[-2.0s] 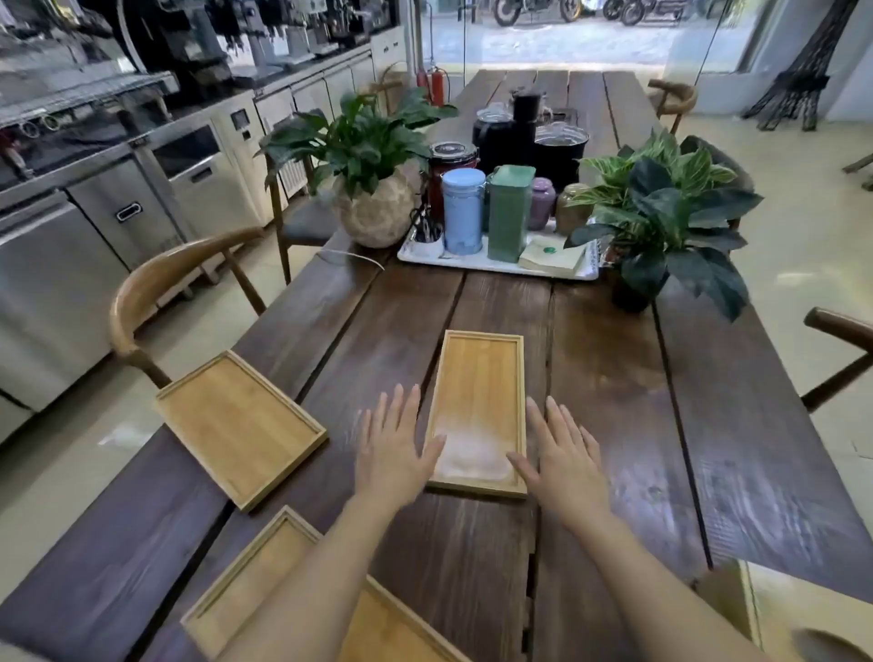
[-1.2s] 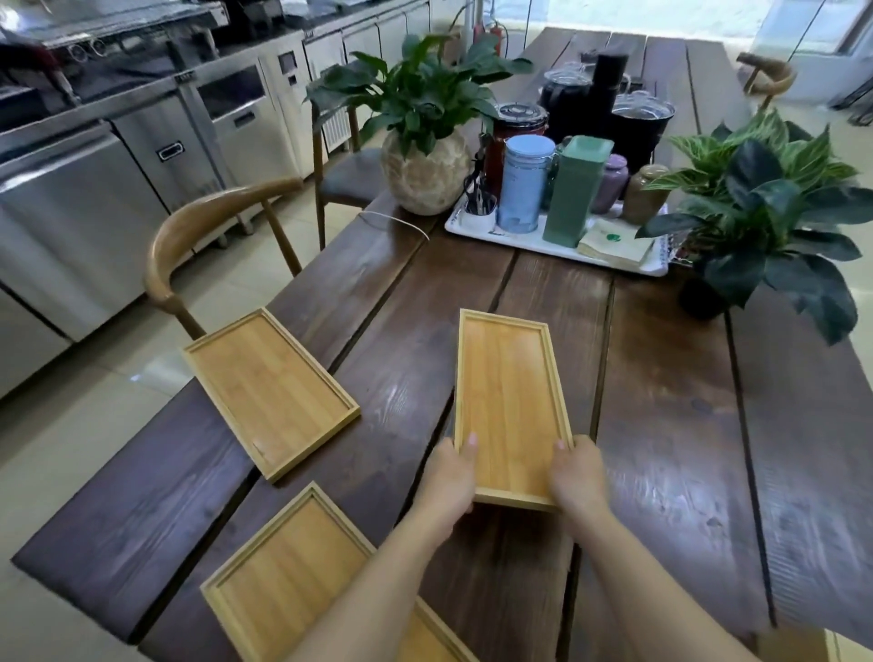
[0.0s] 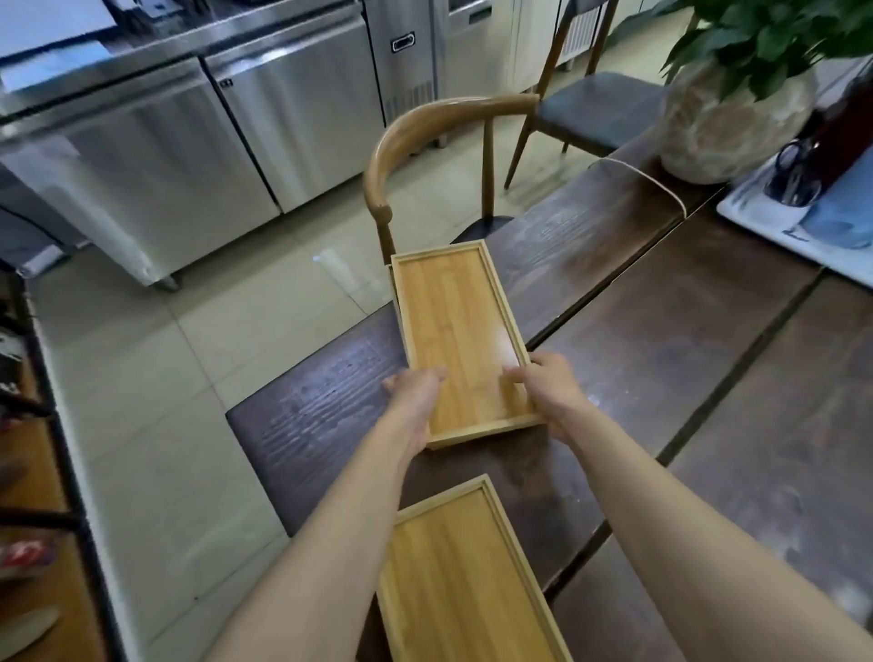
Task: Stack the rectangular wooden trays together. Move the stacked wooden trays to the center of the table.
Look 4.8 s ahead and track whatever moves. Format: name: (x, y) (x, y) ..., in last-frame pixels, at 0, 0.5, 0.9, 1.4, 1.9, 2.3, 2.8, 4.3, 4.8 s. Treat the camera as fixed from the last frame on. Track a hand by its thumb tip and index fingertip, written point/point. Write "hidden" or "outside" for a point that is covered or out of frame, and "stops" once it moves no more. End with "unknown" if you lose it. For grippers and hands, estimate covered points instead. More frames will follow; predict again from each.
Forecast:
rectangular wooden tray: (462, 341) (456, 425) (507, 627) outside outside (557, 581) (572, 329) (559, 274) (562, 276)
rectangular wooden tray: (460, 349) (455, 435) (499, 636) outside outside (543, 578) (562, 340) hidden hidden
rectangular wooden tray: (464, 590) (464, 590) (464, 590) (464, 590) (481, 643) (521, 542) (554, 352) hidden hidden
left hand: (448, 362)/(424, 370) (415, 474)/(397, 484) (465, 654)/outside outside outside (519, 619)/(490, 586) (533, 347)/(528, 351) (561, 215)/(548, 228) (555, 223)/(565, 223)
right hand: (505, 365)/(503, 370) (522, 444)/(533, 447) outside outside outside outside/(606, 579) (587, 374)/(606, 346) (591, 263)/(614, 257) (592, 269)/(617, 254)

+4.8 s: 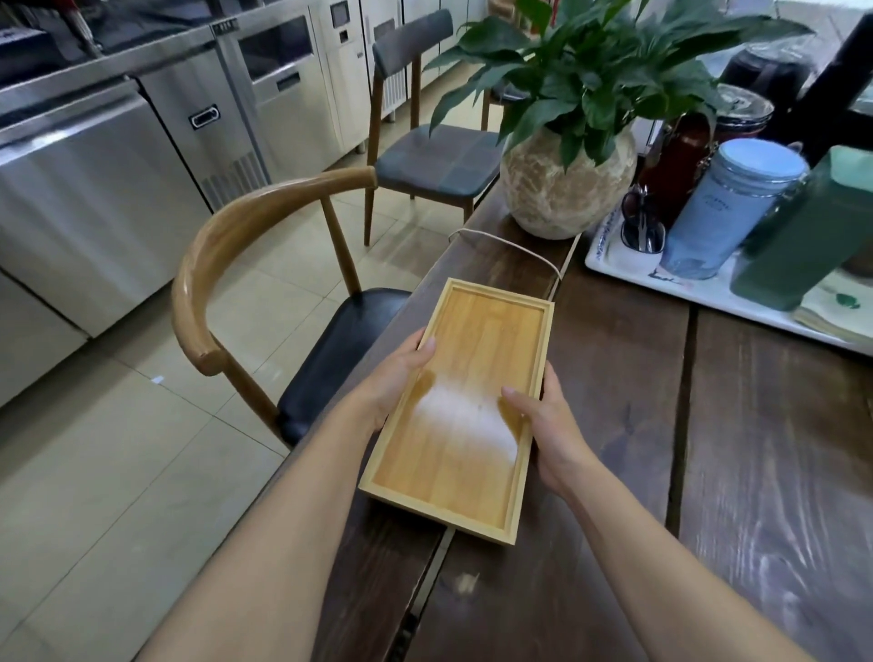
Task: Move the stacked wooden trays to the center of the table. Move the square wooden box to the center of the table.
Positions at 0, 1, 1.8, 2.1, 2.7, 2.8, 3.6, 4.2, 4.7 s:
rectangular wooden tray: (467, 400) (591, 412) (586, 407) (582, 407) (590, 407) stops
left hand: (438, 338)/(449, 329) (571, 367)/(533, 337) (551, 367)/(537, 337) (551, 381)/(540, 341) (553, 366)/(529, 343) (572, 372)/(543, 344) outside unknown
right hand: (499, 385)/(517, 352) (641, 399)/(645, 372) (636, 393)/(643, 364) (638, 395)/(643, 366) (673, 396)/(699, 380) (711, 418)/(735, 394) outside unknown

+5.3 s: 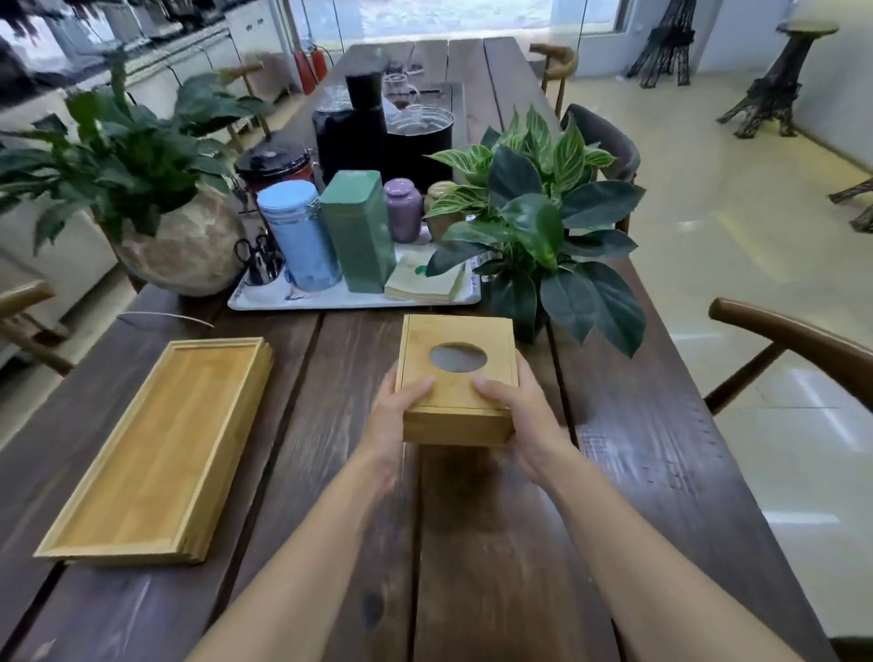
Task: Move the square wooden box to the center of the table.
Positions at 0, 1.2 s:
square wooden box with oval hole: (458, 375) (335, 359)
left hand: (432, 379)/(428, 363) (307, 352)/(322, 357)
right hand: (468, 380)/(482, 342) (336, 354)/(365, 333)

